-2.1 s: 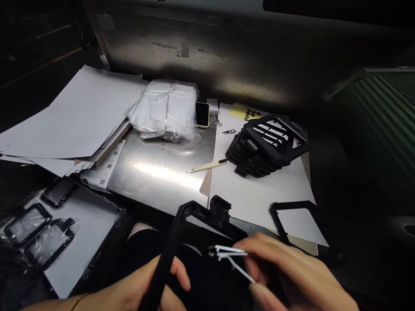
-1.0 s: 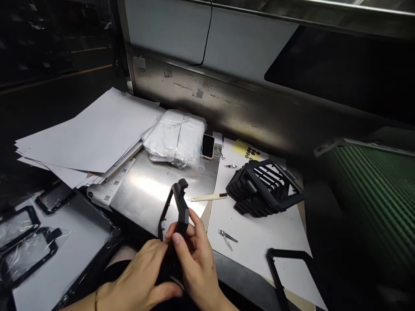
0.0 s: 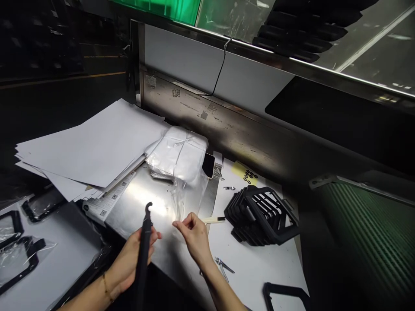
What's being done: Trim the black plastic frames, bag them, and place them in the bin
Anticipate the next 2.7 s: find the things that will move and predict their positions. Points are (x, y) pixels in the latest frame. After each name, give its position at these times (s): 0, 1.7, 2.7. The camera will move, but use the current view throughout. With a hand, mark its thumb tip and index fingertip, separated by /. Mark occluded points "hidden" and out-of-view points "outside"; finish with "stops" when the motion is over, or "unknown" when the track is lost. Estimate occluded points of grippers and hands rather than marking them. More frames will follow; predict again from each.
black plastic frame: (144, 255) outside (16, 285)
clear plastic bag: (185, 197) outside outside
left hand: (158, 230)/(156, 231) outside outside/(0, 294)
right hand: (175, 219)/(183, 227) outside outside

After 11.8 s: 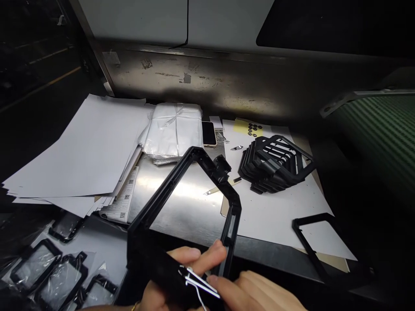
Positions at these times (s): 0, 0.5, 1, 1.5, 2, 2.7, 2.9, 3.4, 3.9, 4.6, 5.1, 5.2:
black plastic frame: hidden hidden (193, 223) (196, 224) (149, 228) (164, 232) (169, 234) (171, 267) (165, 281) (158, 277) (164, 276) (160, 275)
clear plastic bag: hidden hidden hidden hidden hidden (190, 152) (187, 183) (208, 225) (210, 234) (205, 247) (220, 255) (226, 260)

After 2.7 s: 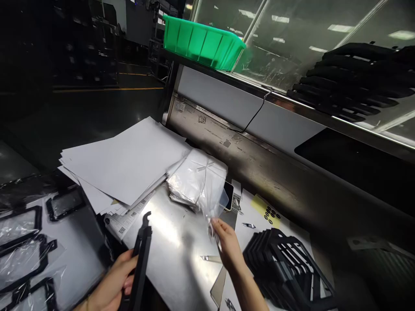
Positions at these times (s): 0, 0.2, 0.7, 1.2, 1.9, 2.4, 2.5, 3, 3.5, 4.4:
black plastic frame: (160, 275) (164, 280) outside outside outside outside outside outside outside outside
clear plastic bag: (211, 207) (199, 237) (202, 296) (201, 309) outside outside outside outside (166, 292) outside
right hand: (211, 215)/(208, 223) (190, 264)/(193, 281) outside outside outside outside outside outside (187, 270)/(191, 283) outside

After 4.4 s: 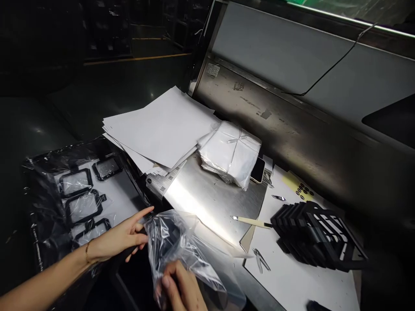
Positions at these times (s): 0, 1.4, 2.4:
black plastic frame: (149, 263) (127, 261) hidden
clear plastic bag: (185, 255) (146, 241) (113, 221)
left hand: (151, 234)/(154, 210) (113, 240)/(101, 263) unknown
right hand: (164, 274)/(162, 285) (146, 283)/(148, 284) (97, 246)/(103, 255)

